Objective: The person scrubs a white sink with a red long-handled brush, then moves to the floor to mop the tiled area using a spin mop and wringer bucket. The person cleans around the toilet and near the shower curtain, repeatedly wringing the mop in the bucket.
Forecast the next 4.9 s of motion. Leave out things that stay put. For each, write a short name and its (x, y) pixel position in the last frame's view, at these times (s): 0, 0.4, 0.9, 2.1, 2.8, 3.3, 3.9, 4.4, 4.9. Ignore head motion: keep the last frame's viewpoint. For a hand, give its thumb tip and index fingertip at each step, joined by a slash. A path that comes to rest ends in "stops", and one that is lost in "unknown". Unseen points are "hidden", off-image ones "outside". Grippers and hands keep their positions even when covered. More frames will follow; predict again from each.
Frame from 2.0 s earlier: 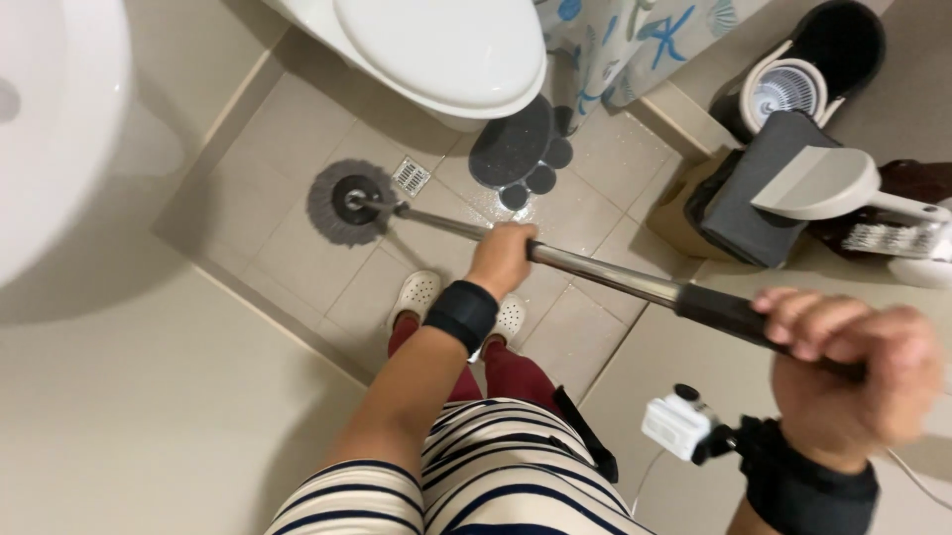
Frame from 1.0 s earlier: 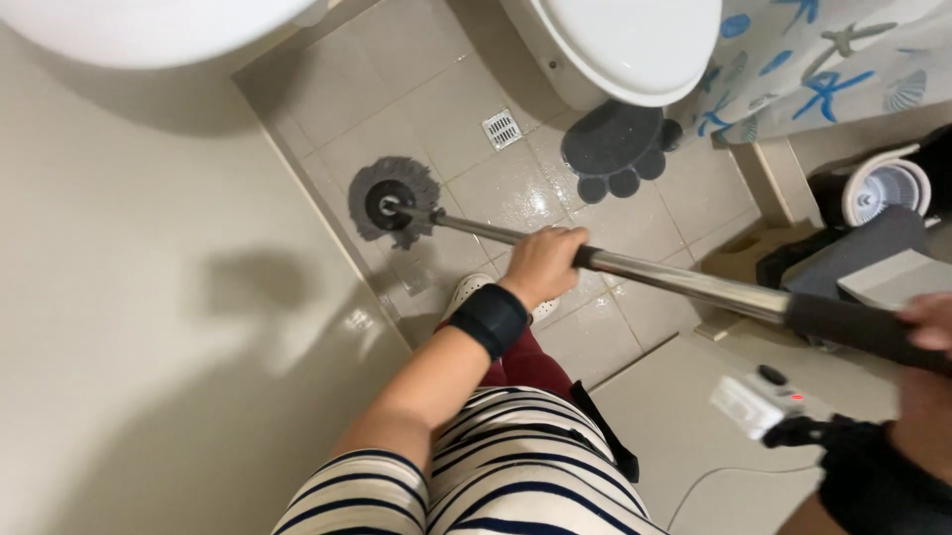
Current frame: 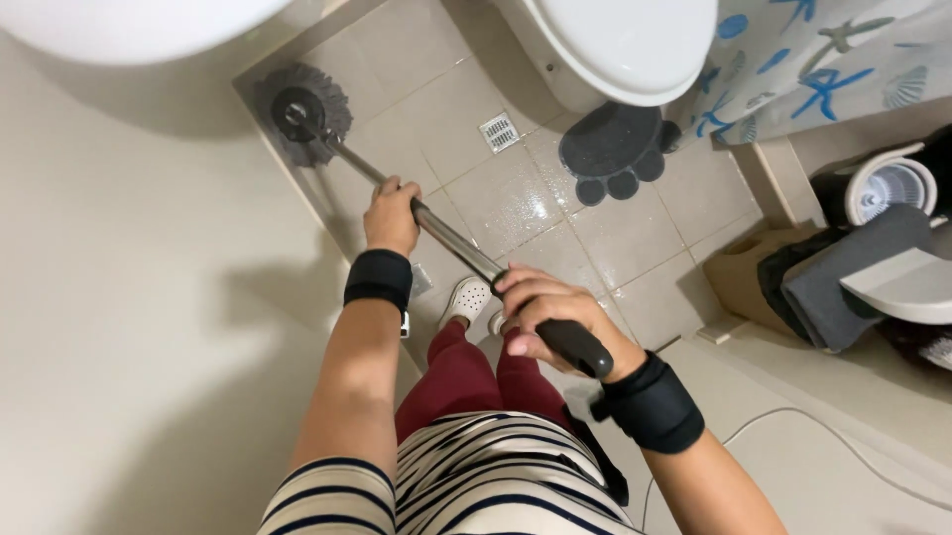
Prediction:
spin mop with steel handle and grey head: (431, 223) (602, 278) (717, 366) (572, 57) (659, 190) (670, 444) (710, 459) (786, 344) (711, 375)
left hand: (416, 217)/(417, 198) (574, 264)/(584, 255) (684, 344)/(697, 347) (533, 82)/(548, 79) (613, 204)/(622, 204) (655, 416)/(670, 424) (685, 425)/(700, 440) (720, 310)/(730, 318) (674, 352)/(684, 369)
right hand: (508, 355)/(527, 337) (831, 510)/(806, 486) outside (641, 184)/(662, 197) outside/(882, 451) unknown

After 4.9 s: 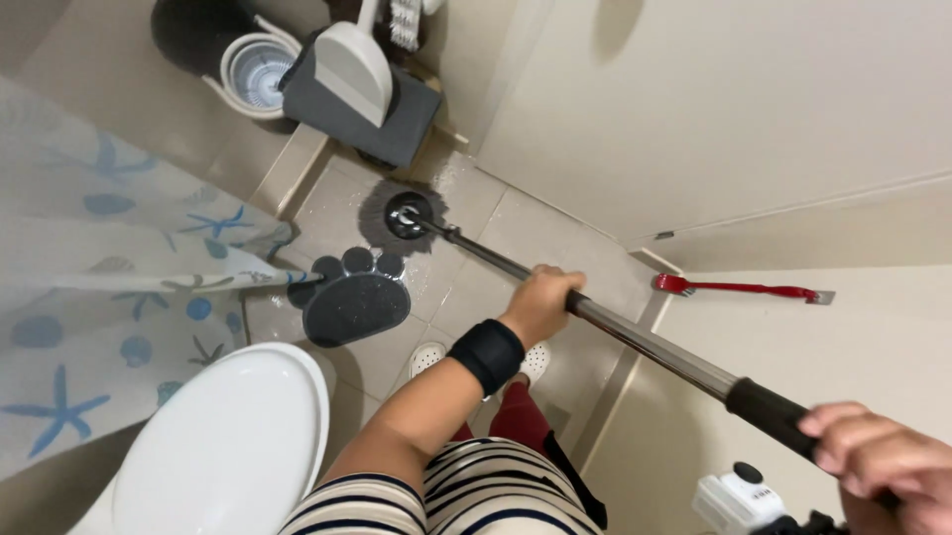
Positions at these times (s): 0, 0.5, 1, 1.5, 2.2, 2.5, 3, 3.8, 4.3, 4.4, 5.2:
spin mop with steel handle and grey head: (585, 308) (557, 293) (450, 277) (504, 283) (494, 274) (496, 249) (458, 173) (458, 138) (485, 138) (484, 135) (458, 116)
left hand: (561, 299)/(573, 289) (534, 287)/(550, 280) (453, 272)/(450, 257) (474, 272)/(477, 260) (469, 269)/(473, 252) (484, 251)/(479, 232) (458, 203)/(454, 174) (462, 182)/(463, 154) (479, 181)/(481, 155) (478, 179)/(479, 153) (463, 162)/(457, 138)
right hand: (922, 476)/(874, 479) (881, 426)/(847, 430) (630, 347)/(649, 339) (605, 341)/(622, 319) (594, 323)/(603, 300) (629, 276)/(641, 255) (604, 166)/(618, 145) (618, 95)/(634, 90) (652, 101)/(663, 88) (655, 94)/(665, 83) (624, 35)/(638, 34)

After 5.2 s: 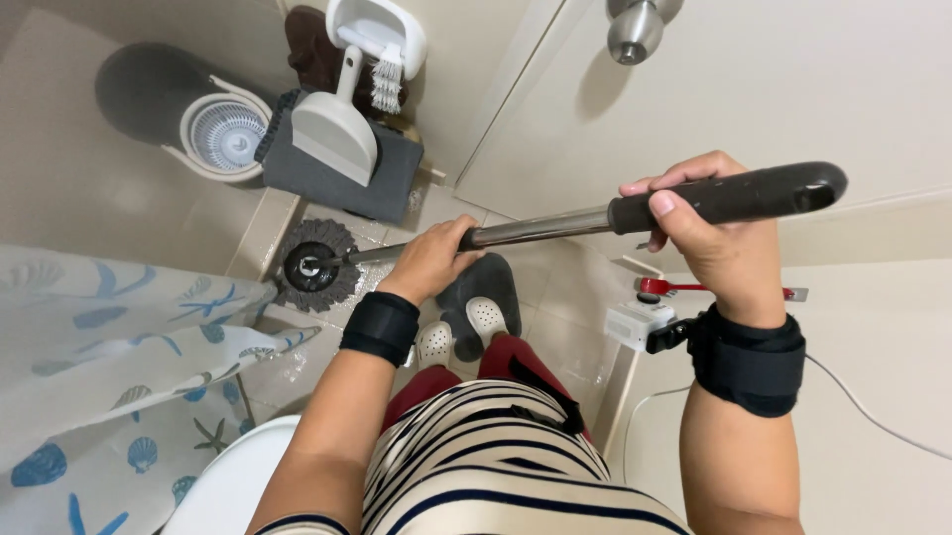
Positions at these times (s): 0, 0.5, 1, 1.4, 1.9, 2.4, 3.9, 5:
spin mop with steel handle and grey head: (485, 236) (484, 243) (474, 227) (475, 228) (486, 234) (483, 224) (579, 232) (620, 218)
left hand: (481, 258)/(472, 235) (480, 260)/(470, 237) (473, 247)/(460, 224) (472, 243)/(461, 221) (480, 251)/(467, 228) (485, 239)/(474, 219) (561, 237)/(548, 220) (615, 238)/(608, 221)
right hand: (657, 194)/(666, 188) (647, 206)/(660, 195) (636, 174)/(649, 160) (638, 168)/(654, 156) (650, 184)/(667, 170) (751, 107)/(784, 75) (881, 107)/(857, 133) unknown

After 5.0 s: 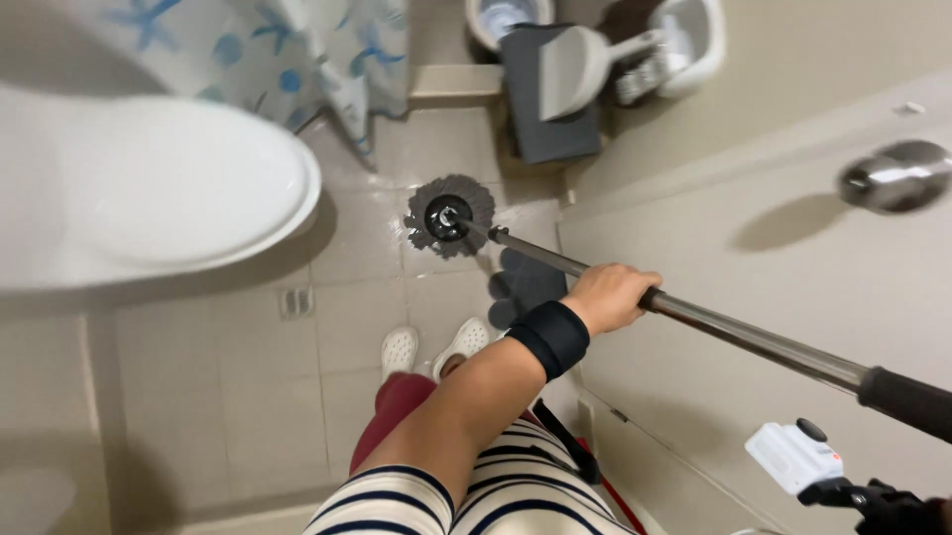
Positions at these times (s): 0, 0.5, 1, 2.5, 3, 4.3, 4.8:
spin mop with steel handle and grey head: (662, 303) (393, 318) (214, 355) (511, 261) (273, 330) (382, 312) (537, 186)
left hand: (641, 311)/(651, 294) (413, 314)/(409, 302) (254, 343)/(247, 330) (495, 274)/(498, 255) (292, 319)/(291, 304) (400, 298)/(388, 289) (519, 207)/(517, 190)

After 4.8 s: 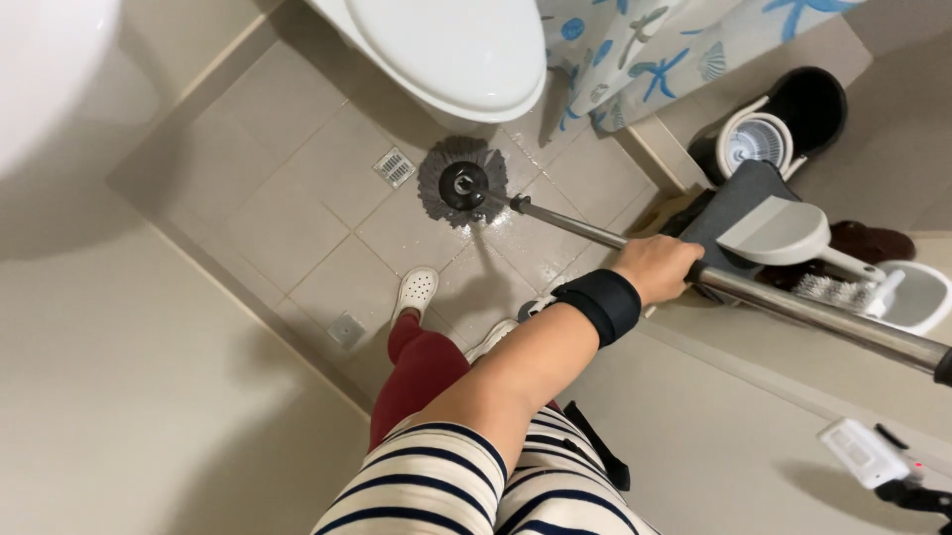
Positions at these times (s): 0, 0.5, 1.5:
spin mop with steel handle and grey head: (708, 276) (476, 234) (251, 174)
left hand: (677, 277)/(688, 264) (463, 233)/(460, 230) (296, 180)/(286, 173)

